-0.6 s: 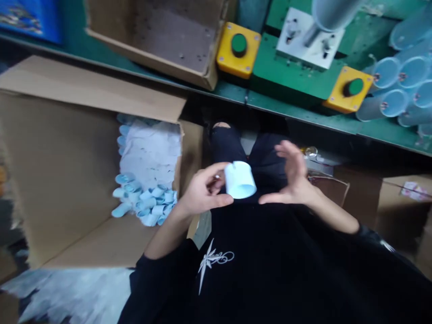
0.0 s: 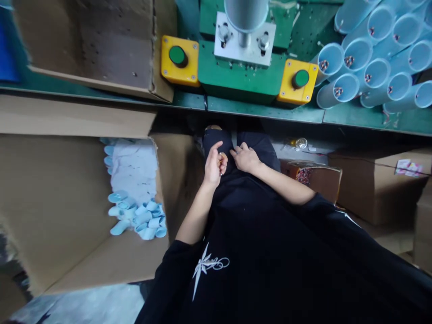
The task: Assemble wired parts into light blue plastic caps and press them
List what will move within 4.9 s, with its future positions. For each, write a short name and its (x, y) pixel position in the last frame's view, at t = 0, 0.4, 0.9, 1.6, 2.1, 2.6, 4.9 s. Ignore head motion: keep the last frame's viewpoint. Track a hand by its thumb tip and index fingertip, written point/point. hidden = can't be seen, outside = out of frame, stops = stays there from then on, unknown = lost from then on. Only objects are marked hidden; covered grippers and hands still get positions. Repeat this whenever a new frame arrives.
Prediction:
light blue plastic cap: (230, 170) (243, 163) (267, 160) (265, 148) (261, 148) (255, 155) hidden
small part with orange and red wires: (207, 174) (219, 168) (238, 159) (243, 160) (255, 166) (251, 170) hidden
left hand: (217, 145)/(223, 142) (209, 151)/(219, 139) (232, 160)/(233, 165) (246, 185)/(247, 175) (258, 184)/(254, 171) (255, 178)/(255, 170) (165, 151)/(165, 151)
right hand: (233, 160)/(230, 153) (235, 178)/(228, 158) (258, 182)/(261, 148) (250, 161)/(262, 137) (246, 157)/(261, 136) (245, 160)/(249, 146) unknown

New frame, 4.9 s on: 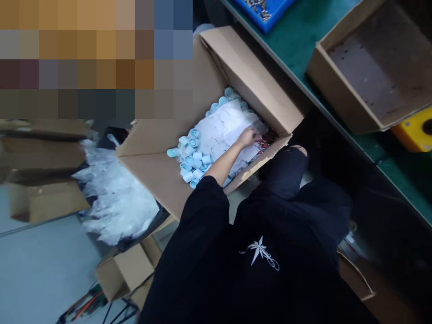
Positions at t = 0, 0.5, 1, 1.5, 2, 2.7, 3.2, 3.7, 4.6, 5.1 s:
light blue plastic cap: hidden hidden (320, 229) (394, 253) (384, 259) outside (395, 259) (390, 254) (380, 253) (382, 258)
small part with orange and red wires: hidden hidden (319, 208) (365, 237) (350, 232) (383, 272) (380, 253) (380, 267) (355, 252) (355, 256)
left hand: (257, 139)/(257, 139) (205, 124)/(198, 134) (312, 247)/(308, 208) (345, 235)/(395, 231) (356, 235)/(360, 236) (362, 252)/(353, 257) (361, 260)/(384, 263) (372, 278)/(383, 270) (365, 267)/(345, 255) (371, 269)/(350, 260)

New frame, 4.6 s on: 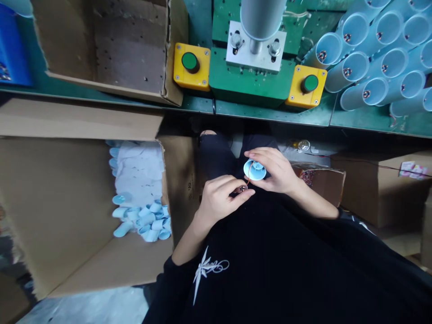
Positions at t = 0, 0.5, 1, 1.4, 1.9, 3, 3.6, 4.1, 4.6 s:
light blue plastic cap: (254, 169) (253, 173) (253, 171) (253, 174) (252, 173) (250, 178) (239, 181) (277, 161) (278, 180)
small part with orange and red wires: (246, 183) (247, 185) (242, 182) (243, 177) (243, 184) (242, 180) (235, 169) (227, 159) (249, 183)
left hand: (253, 188)/(245, 190) (257, 185)/(250, 190) (253, 177)/(245, 182) (248, 176)/(245, 171) (251, 183)/(246, 183) (247, 180)/(244, 178) unknown
right hand: (245, 179)/(244, 157) (247, 181)/(243, 161) (247, 181)/(246, 172) (245, 182)/(244, 171) (244, 188)/(247, 173) (243, 190)/(241, 176) (248, 193)/(242, 176) (269, 180)/(264, 161) (261, 189)/(246, 172)

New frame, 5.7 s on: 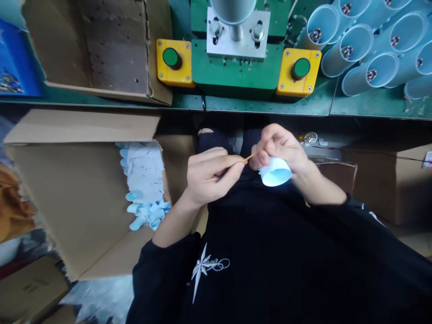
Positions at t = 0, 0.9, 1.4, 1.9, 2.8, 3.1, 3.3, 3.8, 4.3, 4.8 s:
light blue plastic cap: (275, 172) (262, 157) (255, 160) (248, 164) (242, 167) (240, 168) (244, 161) (242, 162) (241, 166) (239, 175)
small part with orange and red wires: (248, 158) (254, 159) (264, 162) (253, 163) hidden hidden hidden hidden (253, 161) (248, 158)
left hand: (238, 160)/(242, 166) (244, 166)/(250, 161) (249, 168)/(258, 164) (244, 165)/(244, 173) (239, 164)/(240, 174) (238, 162)/(238, 174) (237, 167)/(245, 160) (245, 165)/(247, 157) (253, 159)/(245, 153) (256, 172)/(247, 141)
right hand: (267, 148)/(256, 147) (245, 176)/(258, 150) (245, 177)/(254, 153) (244, 175)/(247, 160) (237, 180)/(242, 160) (237, 178)/(237, 162) (239, 173)/(239, 153) (239, 175)/(237, 153) (239, 176)/(242, 157) (240, 183)/(241, 167)

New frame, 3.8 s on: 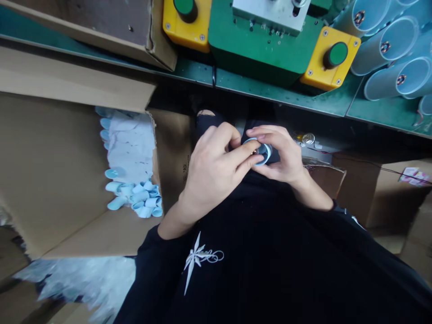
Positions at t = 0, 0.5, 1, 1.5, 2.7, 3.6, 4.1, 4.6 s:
light blue plastic cap: (260, 151) (258, 156) (253, 166) (267, 144) hidden hidden hidden hidden
small part with orange and red wires: hidden (257, 153) (252, 150) (247, 146) hidden hidden hidden hidden
left hand: (257, 156)/(259, 147) (264, 150)/(257, 143) (270, 165)/(260, 130) (243, 139)/(241, 123) (246, 140)/(236, 123) (157, 172)/(154, 167) (171, 133)/(171, 132) (177, 133)/(173, 129)
right hand: (247, 166)/(252, 140) (246, 166)/(255, 146) (244, 174)/(248, 158) (286, 145)/(261, 126) (350, 108)/(385, 85) (284, 132)/(286, 132) (280, 134)/(283, 136) (272, 130)/(274, 134)

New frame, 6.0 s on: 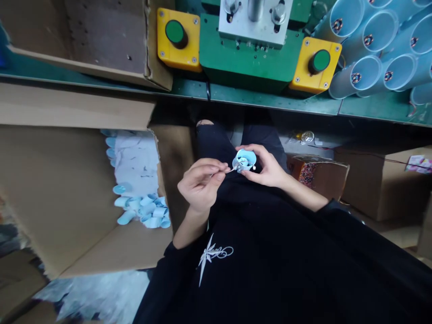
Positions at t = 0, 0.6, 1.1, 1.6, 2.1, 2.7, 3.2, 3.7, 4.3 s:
light blue plastic cap: (245, 161) (247, 160) (246, 159) (246, 166) (258, 174) (258, 173) (257, 173) (260, 171) (268, 171)
small part with thin pale wires: (231, 170) (236, 165) (239, 168) (240, 168) (242, 169) (226, 168) (236, 163) (241, 168) (242, 170)
left hand: (224, 172)/(219, 170) (230, 175)/(236, 177) (232, 175)/(240, 176) (233, 172)/(244, 170) (235, 169)/(239, 166) (233, 164)/(234, 169) (232, 166)/(235, 168) (237, 167)/(238, 173) (234, 171)/(233, 176)
right hand: (242, 173)/(242, 152) (248, 169)/(240, 148) (248, 170)/(238, 149) (250, 173)/(234, 158) (252, 167)/(249, 177) (236, 169)/(238, 166) (246, 174)/(249, 180) (248, 173)/(251, 178) (255, 171)/(256, 176)

